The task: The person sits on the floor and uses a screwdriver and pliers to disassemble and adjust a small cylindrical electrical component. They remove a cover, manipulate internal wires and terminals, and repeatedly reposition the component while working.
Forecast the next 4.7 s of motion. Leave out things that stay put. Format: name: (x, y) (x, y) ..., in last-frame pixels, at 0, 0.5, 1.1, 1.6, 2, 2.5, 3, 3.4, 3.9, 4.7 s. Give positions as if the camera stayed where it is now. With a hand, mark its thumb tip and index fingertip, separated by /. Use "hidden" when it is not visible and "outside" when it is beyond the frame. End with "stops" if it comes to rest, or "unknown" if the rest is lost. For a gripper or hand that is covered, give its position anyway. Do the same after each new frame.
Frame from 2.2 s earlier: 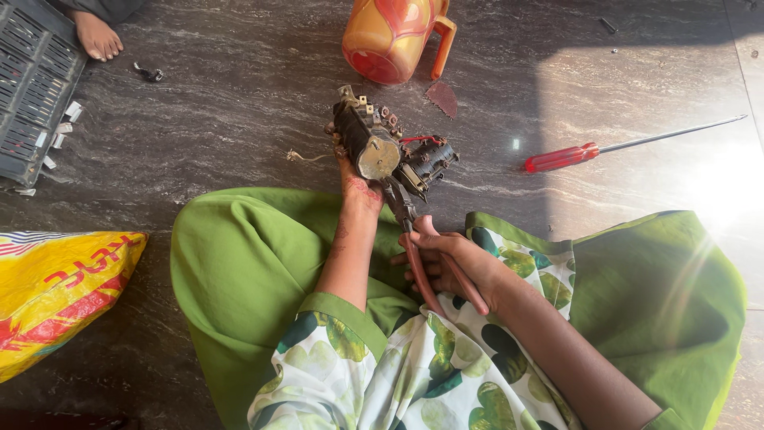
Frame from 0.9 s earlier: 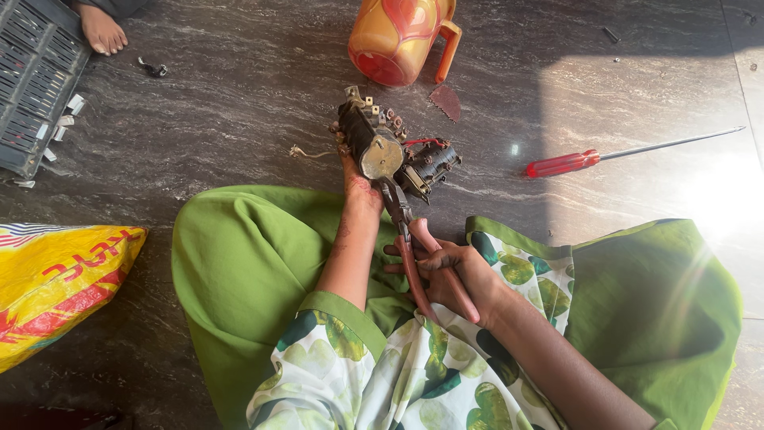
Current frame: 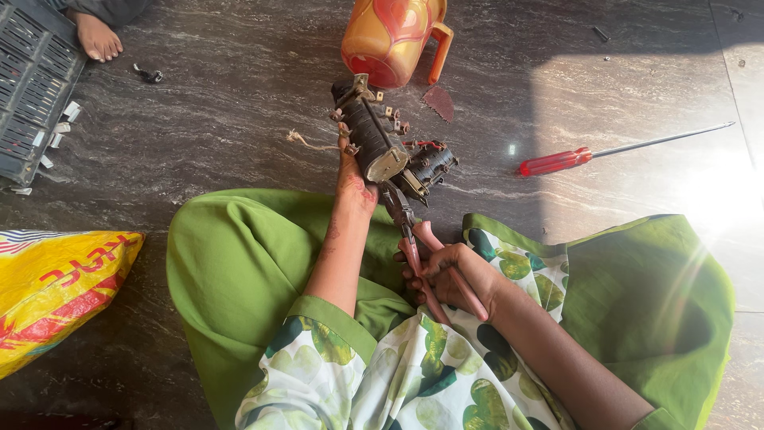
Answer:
black cylindrical rotary switch with wired attachment: (371, 135) (373, 144) (377, 142) (378, 144) (378, 143) (378, 143) (385, 139) (388, 139) (387, 139) (370, 141)
pink-handled pliers: (415, 239) (417, 242) (413, 234) (419, 237) (422, 235) (426, 232) (426, 241) (426, 244) (428, 245) (437, 221)
left hand: (336, 130)/(363, 122) (338, 139)/(373, 129) (343, 139)/(378, 132) (343, 140)/(379, 133) (342, 140)/(381, 132) (342, 139)/(384, 132) (349, 138)/(383, 131) (354, 137)/(385, 130) (354, 137)/(381, 133) (338, 140)/(356, 133)
right hand: (430, 270)/(403, 252) (438, 280)/(401, 252) (443, 265)/(402, 233) (449, 269)/(415, 238) (448, 264)/(411, 236) (447, 255)/(414, 231) (443, 265)/(412, 247) (431, 263)/(413, 252) (439, 277)/(416, 254) (446, 252)/(457, 212)

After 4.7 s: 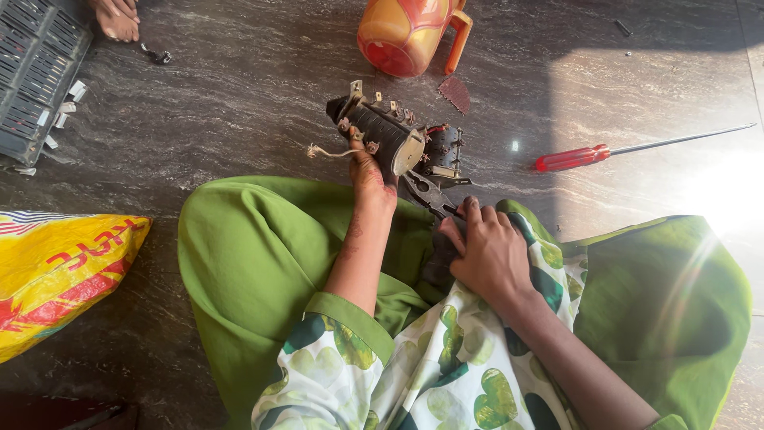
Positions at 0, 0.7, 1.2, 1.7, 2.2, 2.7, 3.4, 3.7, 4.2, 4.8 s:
pink-handled pliers: (446, 215) (454, 224) (435, 232) (436, 231) (433, 224) stops
left hand: (348, 130)/(365, 123) (334, 135)/(366, 122) (334, 127)/(370, 118) (337, 129)/(370, 120) (339, 124)/(377, 117) (340, 122)/(372, 119) (337, 121)/(382, 113) (337, 124)/(378, 117) stops
right hand: (454, 247)/(467, 207) (467, 264)/(456, 231) (464, 269)/(434, 248) (469, 271)/(441, 247) (464, 250)/(434, 233) (464, 251)/(423, 228) (442, 246)/(417, 237) (440, 253)/(418, 240) (454, 262)/(429, 241) (454, 264)/(432, 246)

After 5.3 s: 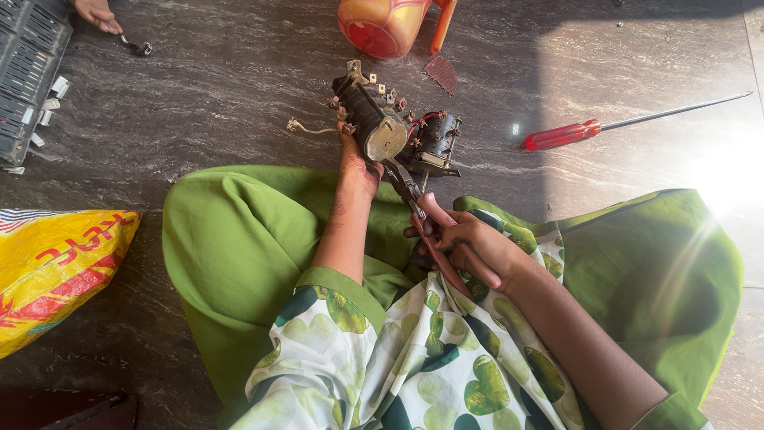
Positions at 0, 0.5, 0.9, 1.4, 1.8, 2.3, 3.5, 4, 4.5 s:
black cylindrical rotary switch with wired attachment: (370, 118) (370, 114) (367, 118) (360, 118) (368, 118) (370, 116) (369, 113) (399, 102) (403, 97)
pink-handled pliers: (423, 213) (422, 203) (435, 199) (428, 213) (428, 208) (425, 208) (434, 197) (458, 223) (442, 225)
left hand: (333, 109)/(368, 104) (333, 107)/(360, 102) (329, 113)/(357, 104) (323, 117)/(358, 106) (334, 111)/(367, 104) (330, 112)/(364, 102) (338, 100)/(363, 90) (362, 89)/(398, 82) (367, 94)/(399, 88)
right hand: (444, 241)/(423, 225) (439, 252)/(440, 238) (460, 249)/(446, 212) (463, 248)/(427, 225) (464, 241)/(424, 214) (462, 242)/(420, 218) (458, 246)/(450, 215) (505, 293)/(461, 211) (490, 294)/(446, 220)

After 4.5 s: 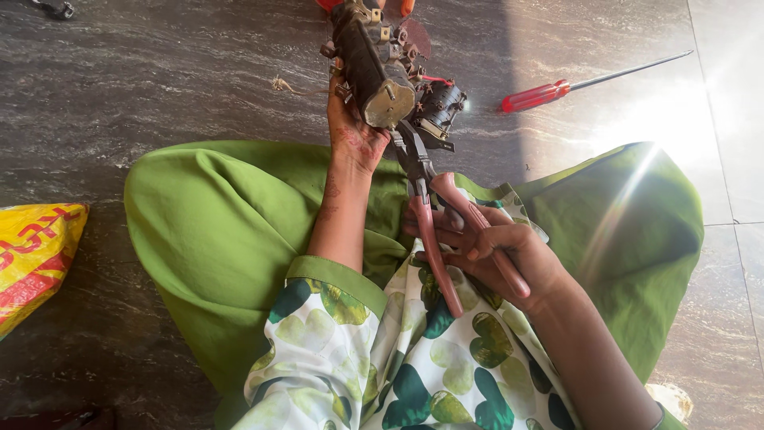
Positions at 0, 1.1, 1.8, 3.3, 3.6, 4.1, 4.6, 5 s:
black cylindrical rotary switch with wired attachment: (372, 66) (369, 82) (371, 80) (368, 81) (361, 88) (351, 92) (353, 92) (364, 88)
pink-handled pliers: (430, 192) (432, 194) (424, 193) (426, 192) (452, 169) (519, 79) (508, 73) (508, 73)
left hand: (335, 63)/(367, 56) (337, 82)/(361, 79) (336, 83)/(361, 77) (333, 79)/(358, 73) (328, 88)/(353, 79) (315, 97)/(344, 85) (322, 97)/(352, 85) (334, 88)/(364, 82)
right hand: (484, 254)/(431, 188) (447, 251)/(435, 213) (462, 241)/(426, 198) (443, 243)/(428, 203) (469, 216)/(466, 201) (493, 130)/(515, 88) (386, 107)/(406, 115) (400, 133)/(405, 134)

